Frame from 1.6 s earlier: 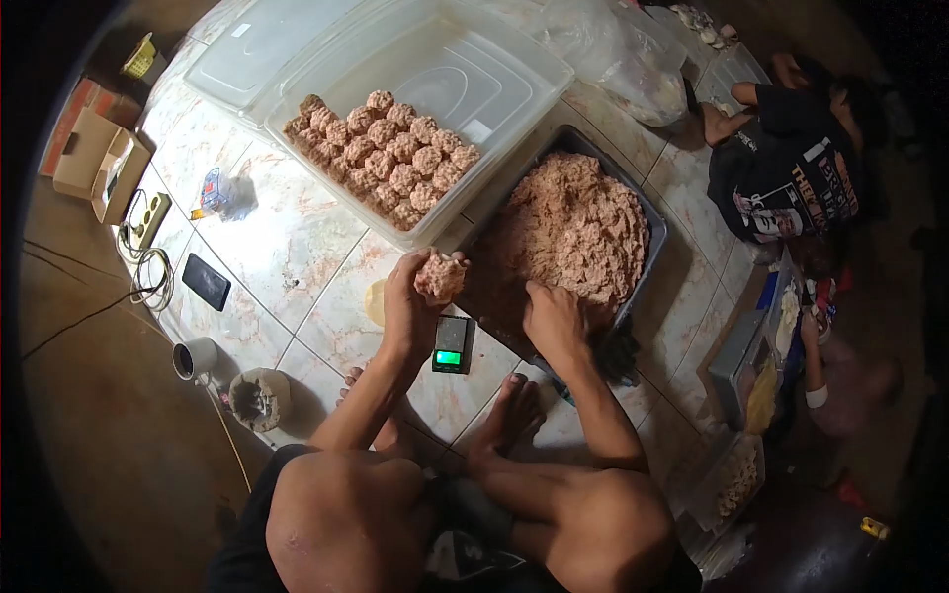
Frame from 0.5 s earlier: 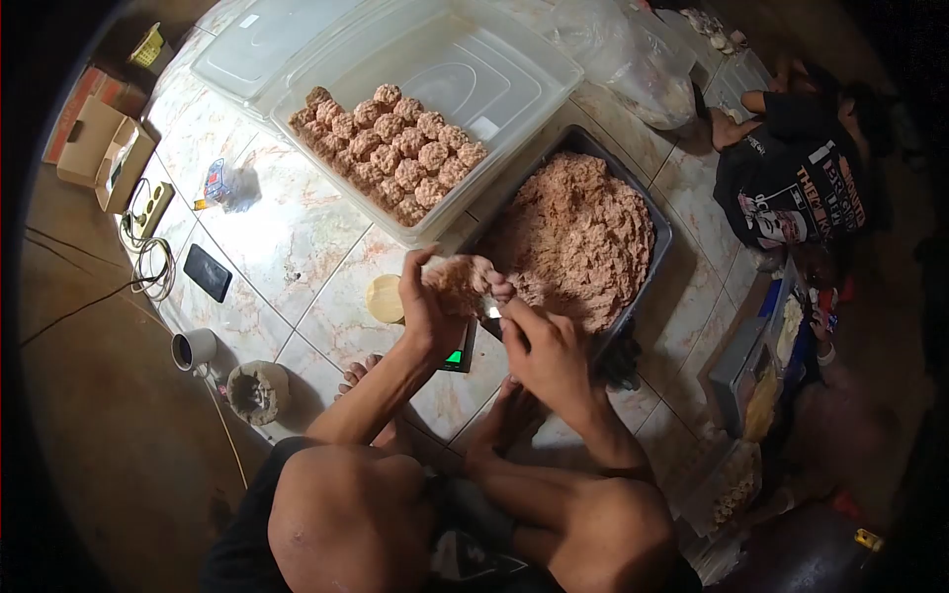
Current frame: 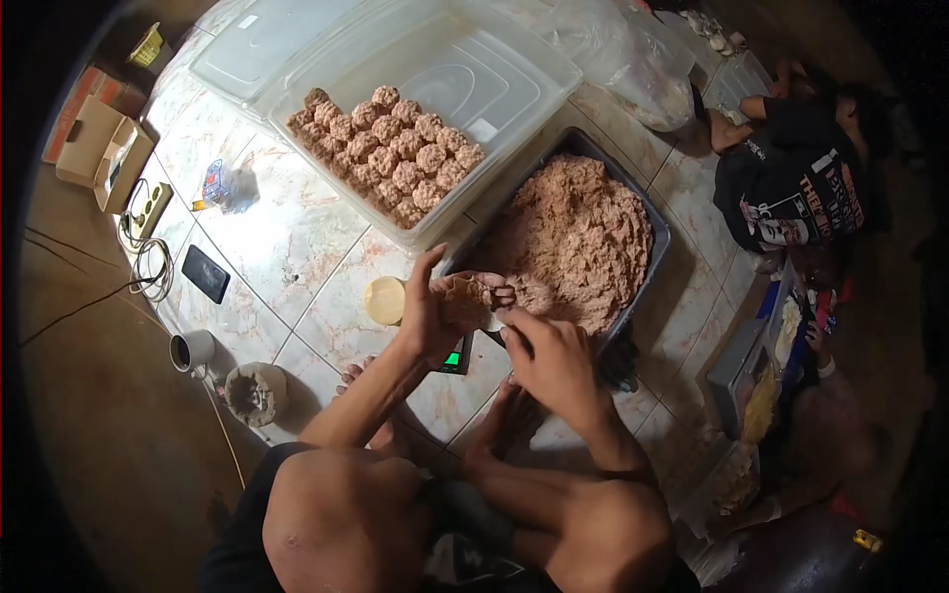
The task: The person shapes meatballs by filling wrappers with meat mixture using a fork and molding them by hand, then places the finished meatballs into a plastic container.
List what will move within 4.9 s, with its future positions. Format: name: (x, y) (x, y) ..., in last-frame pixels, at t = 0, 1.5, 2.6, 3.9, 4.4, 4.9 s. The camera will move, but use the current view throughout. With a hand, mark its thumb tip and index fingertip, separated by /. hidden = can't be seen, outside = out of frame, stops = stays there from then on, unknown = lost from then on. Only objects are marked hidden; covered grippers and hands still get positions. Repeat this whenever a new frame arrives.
metal fork with blue handle: (501, 320) (518, 311) (516, 334) hidden (540, 303) (550, 304)
meatball in a round wrapper: (466, 299) (462, 292) (478, 305) (474, 291) (483, 280) (490, 286)
left hand: (431, 247)/(492, 275) (479, 314)/(480, 281) (527, 325)/(489, 278) (546, 326)/(490, 294) (501, 305)/(486, 287) (489, 296)/(486, 265)
right hand: (510, 333)/(508, 320) (537, 321)/(547, 327) (532, 336)/(528, 316) (529, 344)/(527, 337) (552, 313)/(565, 319) (555, 320)/(566, 331)

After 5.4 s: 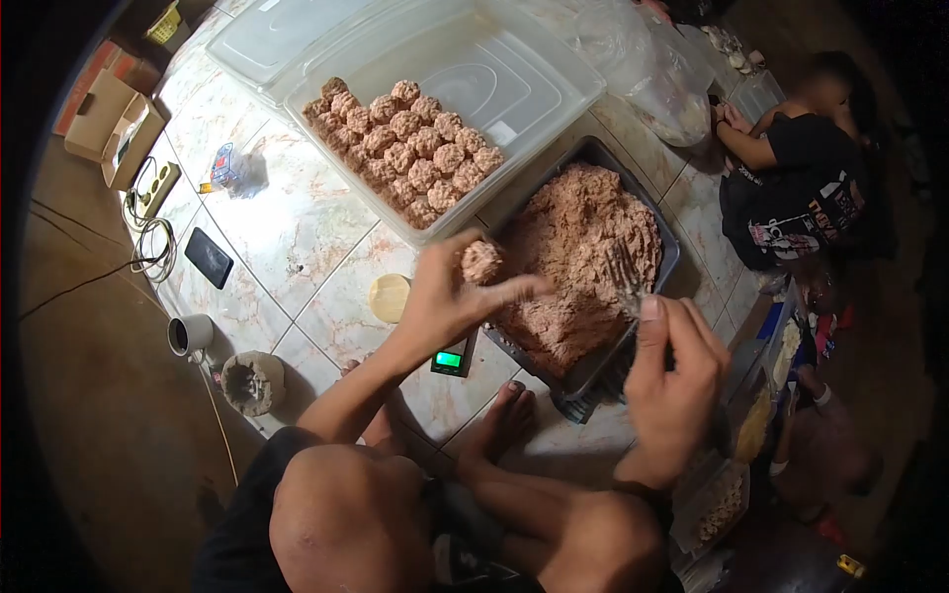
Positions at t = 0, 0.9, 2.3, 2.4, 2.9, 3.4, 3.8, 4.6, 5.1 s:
metal fork with blue handle: (630, 292) (534, 336) (509, 302) (517, 301) (554, 294) (540, 305) (562, 311) (519, 323) (520, 314)
meatball in a round wrapper: (480, 262) (491, 318) (445, 346) (428, 344) (440, 342) (453, 340) stops
meatball in a round wrapper: hidden hidden hidden hidden hidden (392, 291) (403, 279) (469, 288) (472, 289)
left hand: (525, 279)/(496, 268) (501, 331)/(503, 311) (459, 358)/(452, 336) (463, 349)/(448, 335) (458, 350)/(459, 316) (411, 311)/(404, 300) (370, 249)/(417, 252) (420, 238)/(487, 262) (433, 239)/(504, 266)
right hand: (646, 303)/(647, 310) (558, 338)/(568, 354) (515, 313)/(520, 318) (519, 315)/(523, 318) (565, 299)/(565, 299) (539, 313)/(539, 308) (557, 318)/(558, 299) (526, 339)/(532, 335) (523, 339)/(528, 333)

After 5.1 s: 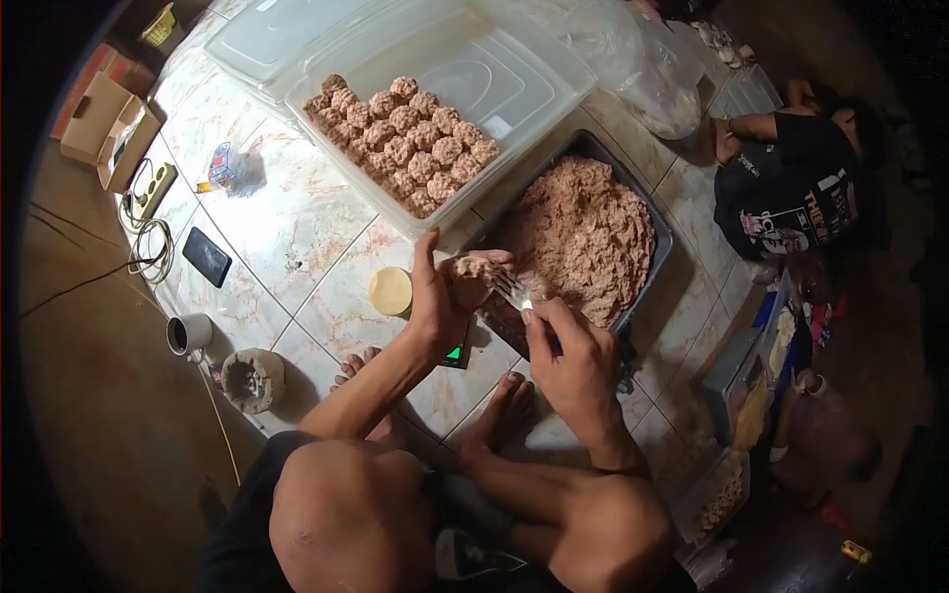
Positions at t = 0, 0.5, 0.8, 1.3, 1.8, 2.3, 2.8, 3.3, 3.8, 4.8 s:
metal fork with blue handle: (520, 298) (565, 305) (514, 305) (563, 348) (536, 305) (548, 323) (562, 314) (543, 324) (559, 313) (596, 290)
meatball in a round wrapper: (472, 277) (475, 282) (497, 324) (502, 350) (490, 273) (483, 284) (487, 285) (493, 283) (495, 288) (487, 272)
left hand: (433, 228)/(502, 254) (448, 231)/(499, 245) (492, 297)/(512, 289) (454, 309)/(433, 277) (524, 307)/(511, 252) (526, 306)/(500, 272) (546, 308)/(520, 251) (525, 304)/(507, 261) (536, 314)/(509, 281) (503, 291)/(489, 264)
right hand: (524, 323)/(529, 317) (545, 311)/(557, 291) (513, 315)/(523, 310) (525, 359)/(535, 356) (532, 323)/(524, 314) (548, 335)/(548, 320) (560, 332)/(557, 324) (554, 334)/(554, 339) (542, 339)/(540, 340) (612, 292)/(611, 285)

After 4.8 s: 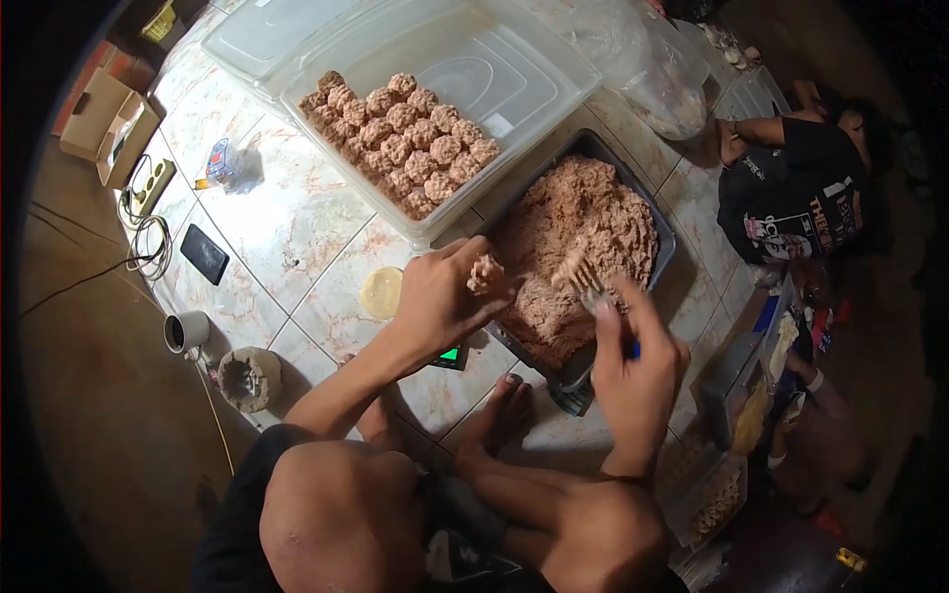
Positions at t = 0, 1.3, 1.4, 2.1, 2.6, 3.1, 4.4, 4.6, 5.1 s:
metal fork with blue handle: (596, 298) (552, 311) (508, 323) (543, 320) (525, 313) (529, 327) (608, 327) (547, 339) (550, 312)
meatball in a round wrapper: (485, 276) (504, 280) (503, 284) (501, 310) (491, 297) (507, 301) (500, 298) (494, 303) (408, 316)
left hand: (500, 296)/(486, 268) (510, 271)/(502, 259) (518, 265)/(523, 233) (513, 330)/(503, 305) (515, 313)/(512, 292) (495, 325)/(495, 291) (515, 329)/(508, 291) (522, 328)/(506, 299) (466, 307)/(432, 314)
right hand: (613, 300)/(612, 293) (548, 325)/(556, 326) (529, 334)/(535, 335) (556, 336)/(563, 325) (541, 321)/(545, 321) (543, 334)/(552, 333) (589, 329)/(606, 315) (540, 339)/(554, 324) (466, 358)/(466, 333)

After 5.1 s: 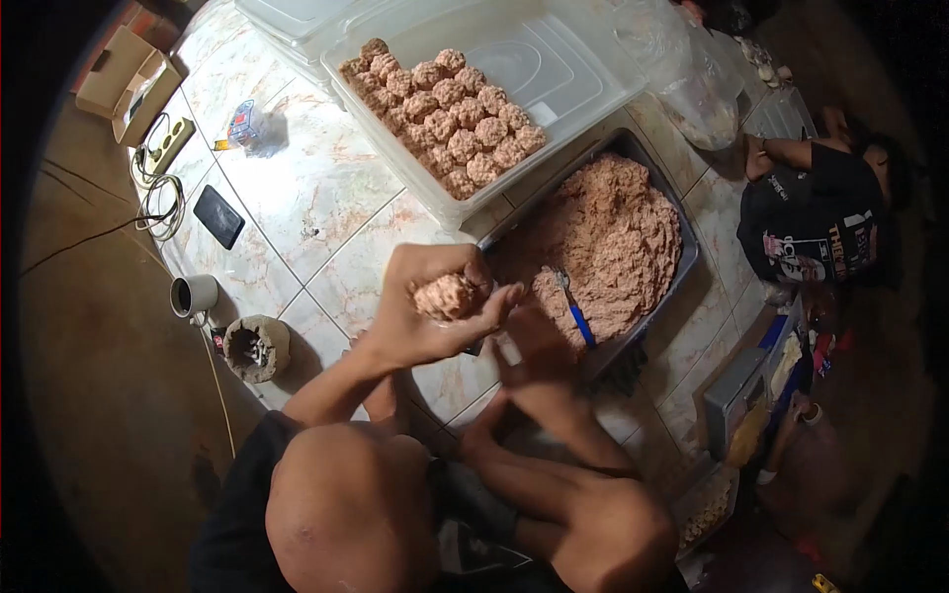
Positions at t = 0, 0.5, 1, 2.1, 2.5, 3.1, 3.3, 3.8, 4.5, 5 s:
metal fork with blue handle: (574, 307) (574, 307) (574, 307) (574, 307) (574, 307) (574, 307) (567, 293) (553, 281) (596, 284) (536, 298)
meatball in a round wrapper: (446, 298) (435, 292) (423, 261) (456, 9) (397, 34) stops
meatball in a round wrapper: hidden hidden hidden hidden hidden (413, 256) (416, 262) (404, 259) (457, 280) (462, 269)
left hand: (511, 295)/(475, 300) (482, 267)/(441, 282) (465, 247)/(428, 246) (336, 184)/(365, 159) (341, 193)/(370, 197) (425, 286)/(426, 272) (425, 283)/(420, 277) (394, 229)/(412, 225) (459, 257)/(474, 254) (455, 246)/(473, 243)
right hand: (492, 345)/(495, 320) (494, 305)/(482, 275) (390, 28)/(429, 42) (401, 15)/(445, 14) outside/(420, 36) (589, 193)/(610, 197) (569, 312)/(577, 312) (559, 295)/(564, 290) (589, 312)/(588, 313) (557, 307)/(555, 312)

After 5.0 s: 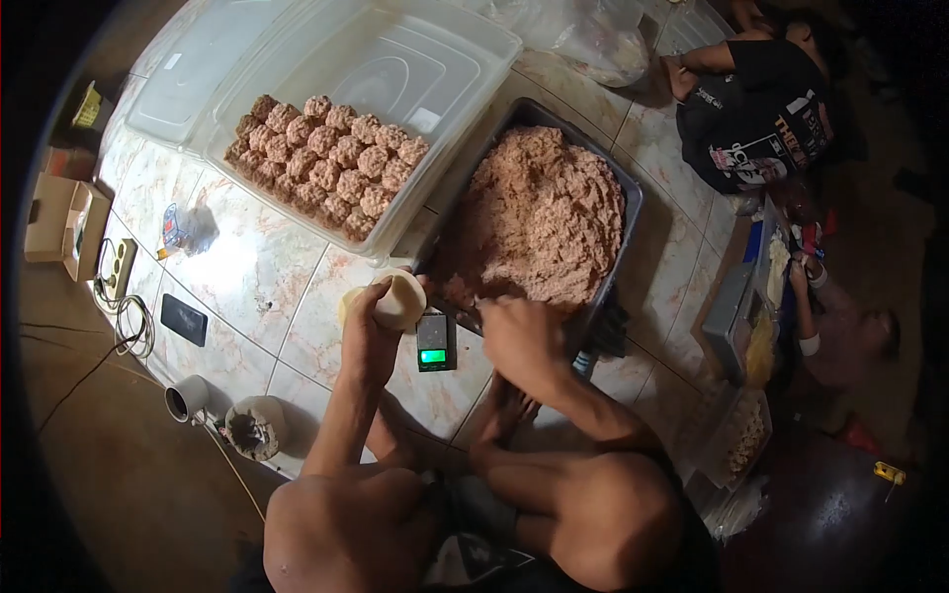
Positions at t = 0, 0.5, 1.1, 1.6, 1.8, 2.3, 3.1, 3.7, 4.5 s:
metal fork with blue handle: (480, 301) (489, 305) (492, 323) (523, 265) (503, 275) (451, 318) (543, 281) (508, 319) (513, 316)
meatball in a round wrapper: (397, 299) (448, 294) (424, 302) (415, 295) (393, 292) (415, 291) (473, 336) (463, 310) (450, 309)
left hand: (381, 282)/(401, 270) (488, 309)/(481, 289) (371, 267)/(443, 283) (373, 267)/(424, 263) (353, 268)/(403, 257) (352, 263)/(426, 259) (433, 289)/(473, 271) (492, 317)/(470, 299) (505, 340)/(465, 293)
right hand: (504, 302)/(504, 308) (505, 331)/(497, 315) (521, 341)/(522, 336) (540, 286)/(541, 280) (523, 295)/(521, 290) (480, 339)/(477, 328) (514, 306)/(518, 306) (503, 321)/(491, 311) (519, 334)/(508, 317)

